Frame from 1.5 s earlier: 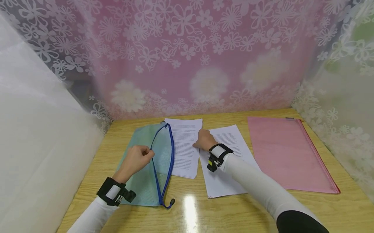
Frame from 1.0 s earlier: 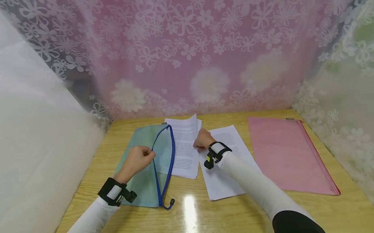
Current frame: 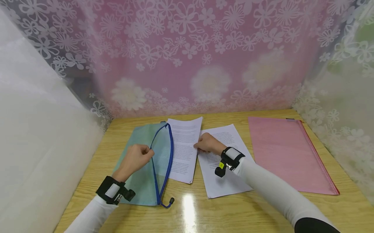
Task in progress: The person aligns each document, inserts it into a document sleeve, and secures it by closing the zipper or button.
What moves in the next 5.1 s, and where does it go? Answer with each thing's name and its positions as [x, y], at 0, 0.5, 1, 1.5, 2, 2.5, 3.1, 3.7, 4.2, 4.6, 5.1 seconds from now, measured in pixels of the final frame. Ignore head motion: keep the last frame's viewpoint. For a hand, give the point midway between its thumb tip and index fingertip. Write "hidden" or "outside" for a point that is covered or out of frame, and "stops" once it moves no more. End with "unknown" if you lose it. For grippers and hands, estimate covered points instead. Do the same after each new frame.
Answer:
stack of printed white paper: [183, 150] [185, 150] [192, 152] [205, 148] [210, 146] [211, 146] [211, 147] [205, 156] [201, 158] [199, 155] [198, 154]
right hand: [198, 149] [204, 149] [215, 150] [231, 145] [236, 145] [236, 145] [236, 147] [230, 151] [226, 151] [224, 151] [223, 149]

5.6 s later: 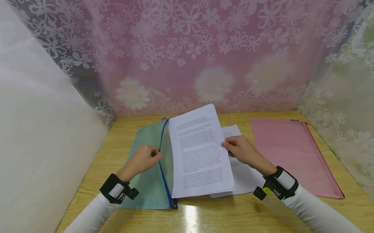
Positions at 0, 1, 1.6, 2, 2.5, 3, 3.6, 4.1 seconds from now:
stack of printed white paper: [199, 152] [194, 155] [192, 158] [190, 158] [185, 159] stops
left hand: [158, 156] [162, 154] [162, 155] [164, 155] [167, 154] [168, 154] [169, 154] [171, 155]
right hand: [225, 148] [220, 152] [218, 156] [217, 156] [211, 156] [208, 158] stops

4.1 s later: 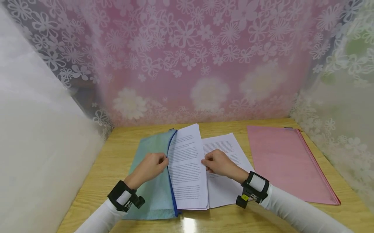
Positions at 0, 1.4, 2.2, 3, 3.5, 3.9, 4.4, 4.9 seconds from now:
blue mesh zipper document sleeve: [151, 176] [157, 177] [160, 176] [162, 176] [161, 175] [162, 171] [165, 168] [164, 165]
left hand: [168, 163] [173, 163] [176, 163] [177, 162] [178, 162] [180, 159] [181, 154] [178, 149]
right hand: [205, 165] [192, 168] [187, 168] [184, 168] [182, 168] [183, 164] stops

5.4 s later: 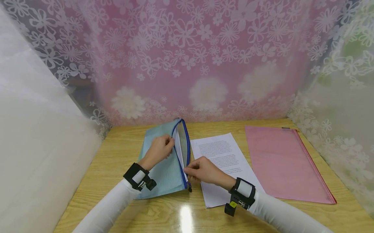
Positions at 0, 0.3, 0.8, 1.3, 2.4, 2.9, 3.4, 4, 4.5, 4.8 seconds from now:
left hand: [176, 143] [177, 143] [176, 141] [175, 140] [188, 174] stops

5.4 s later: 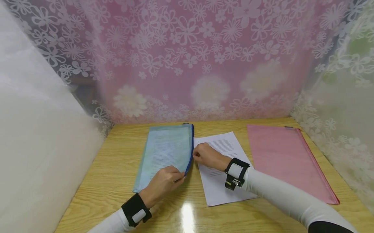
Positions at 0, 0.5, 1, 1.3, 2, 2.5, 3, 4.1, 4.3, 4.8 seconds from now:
left hand: [187, 177] [187, 178] [186, 178] [185, 179] [185, 182] [188, 184] [191, 185] [187, 183] [185, 183] [183, 182]
right hand: [196, 158] [196, 150] [194, 142] [196, 137] [199, 131] [204, 126] [206, 124] [203, 126] [201, 128] [201, 131]

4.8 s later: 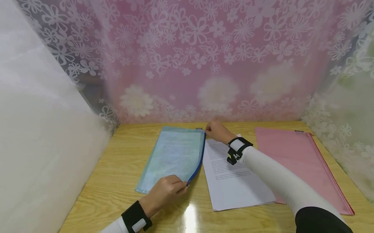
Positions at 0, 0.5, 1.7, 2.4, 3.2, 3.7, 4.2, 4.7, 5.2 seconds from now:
blue mesh zipper document sleeve: [174, 157] [174, 158] [175, 160] [176, 161] [175, 161] [170, 163] [159, 161] [151, 158] [148, 156]
left hand: [189, 186] [192, 188] [198, 195] [170, 171] [149, 177] [142, 180] [132, 179] [124, 175] [121, 174]
right hand: [208, 133] [208, 158] [202, 181] [203, 182] [202, 180] [197, 180] [187, 177] [179, 172] [176, 170]

